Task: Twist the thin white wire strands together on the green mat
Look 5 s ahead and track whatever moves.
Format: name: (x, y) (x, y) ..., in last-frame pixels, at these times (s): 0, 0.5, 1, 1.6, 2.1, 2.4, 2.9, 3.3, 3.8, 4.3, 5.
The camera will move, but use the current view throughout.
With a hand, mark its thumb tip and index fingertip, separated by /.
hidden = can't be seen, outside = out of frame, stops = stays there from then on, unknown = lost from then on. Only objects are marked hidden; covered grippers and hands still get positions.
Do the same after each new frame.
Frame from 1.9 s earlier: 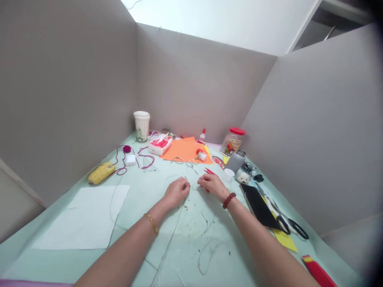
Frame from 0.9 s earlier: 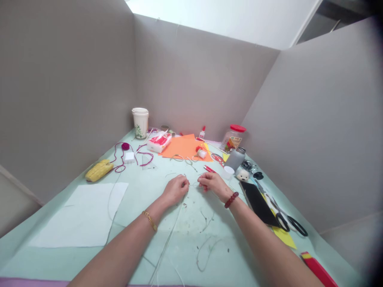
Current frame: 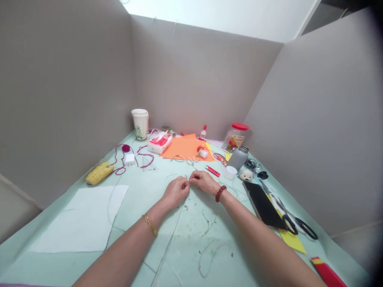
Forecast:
right hand: (191, 181)/(192, 183) (193, 186)/(193, 186) (202, 192)/(202, 191) (225, 199)/(226, 203) (234, 193)/(233, 196) (229, 186)/(228, 188) (193, 186)/(191, 187) (193, 185)/(193, 189) (194, 185)/(192, 190) (196, 184)/(193, 187) (191, 193)/(192, 196)

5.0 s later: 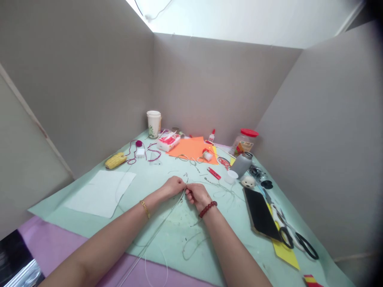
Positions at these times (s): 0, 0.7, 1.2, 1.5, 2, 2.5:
right hand: (187, 188)/(187, 190) (193, 181)/(190, 181) (207, 181)/(206, 184) (211, 189)/(210, 193) (216, 194)/(216, 199) (213, 182)/(210, 179)

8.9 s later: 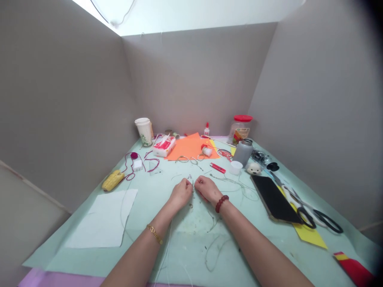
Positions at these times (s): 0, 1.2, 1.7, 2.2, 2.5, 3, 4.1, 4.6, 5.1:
thin white wire strands: (192, 196) (192, 195) (181, 198) (180, 207) (177, 206) (178, 208) (182, 211) (187, 216) (187, 206)
left hand: (190, 185)/(191, 187) (192, 187)/(192, 189) (194, 189)/(196, 192) (194, 189)/(197, 192) (194, 189)/(199, 192) (194, 189)/(198, 194) stops
right hand: (198, 186)/(197, 188) (197, 184)/(195, 187) (209, 188)/(206, 192) (187, 211)/(183, 215) (162, 250)/(151, 244) (156, 257)/(141, 248) outside unknown

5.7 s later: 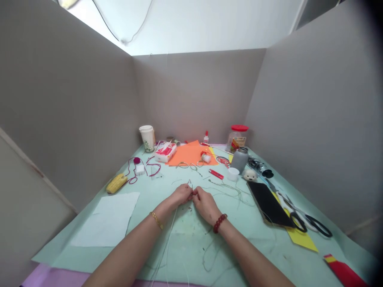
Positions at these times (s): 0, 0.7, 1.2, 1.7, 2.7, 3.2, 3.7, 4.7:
thin white wire strands: (191, 196) (190, 205) (191, 214) (187, 213) (192, 207) (192, 206) (193, 199) (192, 194)
right hand: (197, 196)/(193, 196) (195, 194)/(196, 200) (192, 198)/(193, 205) (192, 198)/(193, 205) (194, 196)/(196, 202) (201, 196)/(200, 200) (202, 197)/(200, 201) (204, 197)/(202, 203)

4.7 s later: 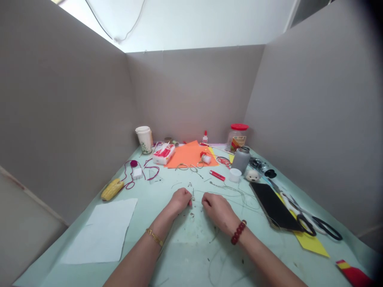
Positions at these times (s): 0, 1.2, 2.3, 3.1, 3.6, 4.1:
right hand: (207, 202)/(205, 208) (200, 194)/(197, 198) (199, 196)/(196, 201) (196, 191)/(197, 199) stops

